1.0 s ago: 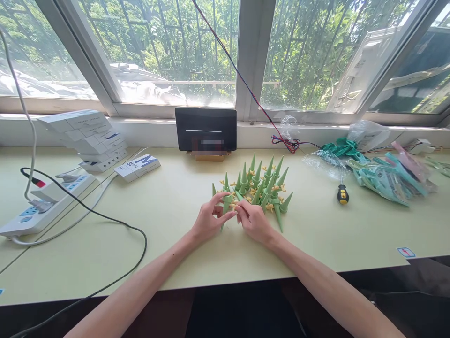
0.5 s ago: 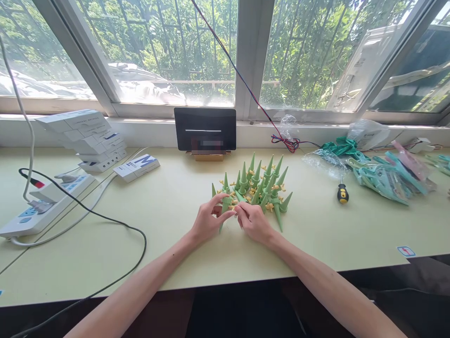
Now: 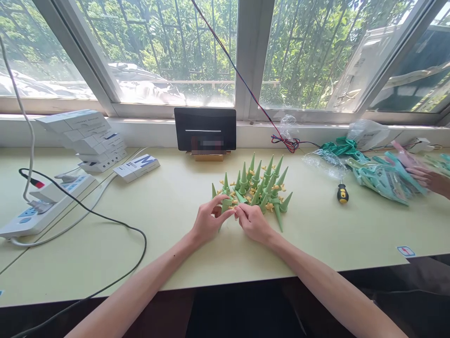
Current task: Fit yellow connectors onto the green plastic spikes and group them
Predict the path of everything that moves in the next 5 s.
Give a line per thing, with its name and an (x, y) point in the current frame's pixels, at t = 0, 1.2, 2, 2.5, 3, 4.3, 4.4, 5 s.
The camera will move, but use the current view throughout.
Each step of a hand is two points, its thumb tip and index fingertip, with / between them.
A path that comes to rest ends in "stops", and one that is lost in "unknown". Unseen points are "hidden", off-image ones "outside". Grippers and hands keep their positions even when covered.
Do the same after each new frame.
right hand: (236, 208)/(238, 220) (236, 207)/(237, 214) (235, 206)/(240, 213) (234, 206)/(239, 214) (234, 209)/(231, 205) (234, 210)/(237, 222) stops

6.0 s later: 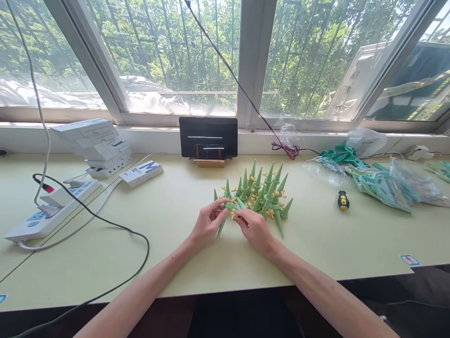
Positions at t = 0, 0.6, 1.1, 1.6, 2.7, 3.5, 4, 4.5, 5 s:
right hand: (235, 217)/(233, 221) (235, 217)/(238, 226) (232, 217)/(239, 226) (235, 215)/(236, 225) (235, 217)/(236, 226) (236, 217)/(241, 229) (235, 218)/(247, 227) (235, 218)/(241, 229) (232, 216)/(241, 228)

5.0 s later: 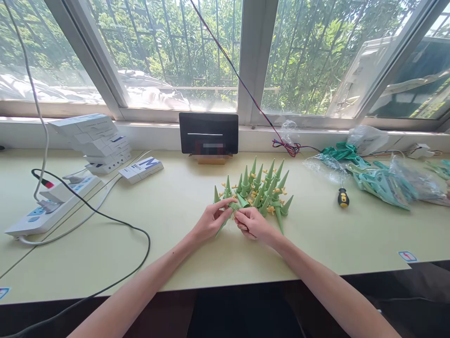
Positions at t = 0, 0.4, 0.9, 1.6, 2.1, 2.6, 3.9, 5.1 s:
left hand: (232, 209)/(238, 203) (232, 209)/(238, 203) (231, 206)/(235, 200) (233, 208)/(236, 201) (234, 208)/(237, 202) (234, 208)/(237, 201) (238, 211)/(244, 205) (234, 209)/(232, 210)

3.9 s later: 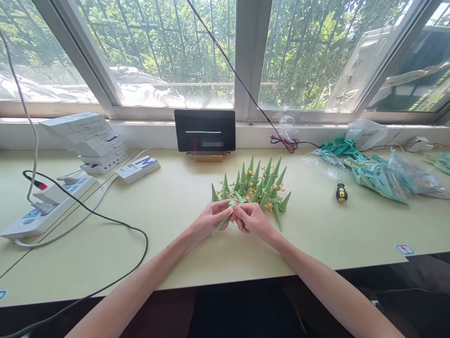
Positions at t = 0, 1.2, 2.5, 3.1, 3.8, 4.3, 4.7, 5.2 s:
green spike with yellow tie: (224, 220) (227, 215) (236, 220) (237, 223) stops
left hand: (235, 209)/(241, 203) (231, 207)/(229, 208) (227, 206)/(223, 216) (231, 210)/(230, 215) (233, 213)/(232, 217) (235, 216)/(237, 217) (234, 214)/(236, 217) (234, 214)/(233, 218)
right hand: (234, 205)/(235, 223) (233, 208)/(240, 223) (252, 211)/(252, 215) (254, 215)/(254, 218) (244, 219)/(245, 220) (240, 218)/(240, 219) stops

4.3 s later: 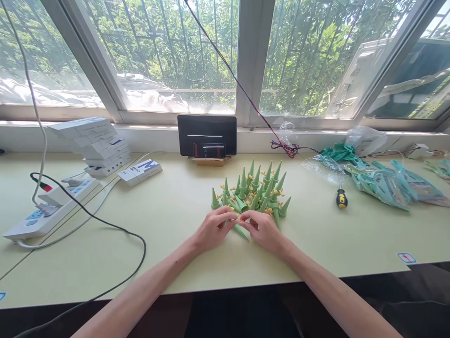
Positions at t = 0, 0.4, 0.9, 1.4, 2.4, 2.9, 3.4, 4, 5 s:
left hand: (235, 220)/(238, 222) (234, 218)/(237, 221) (234, 219)/(234, 223) (231, 217)/(229, 220) (230, 215)/(228, 215) (231, 216)/(229, 215) stops
right hand: (241, 223)/(240, 223) (242, 222)/(240, 222) (242, 220)/(240, 220) (247, 214)/(246, 214) (248, 213)/(247, 215) (246, 217)/(243, 217) (244, 218)/(242, 218) (244, 218)/(242, 219) (240, 222)/(251, 231)

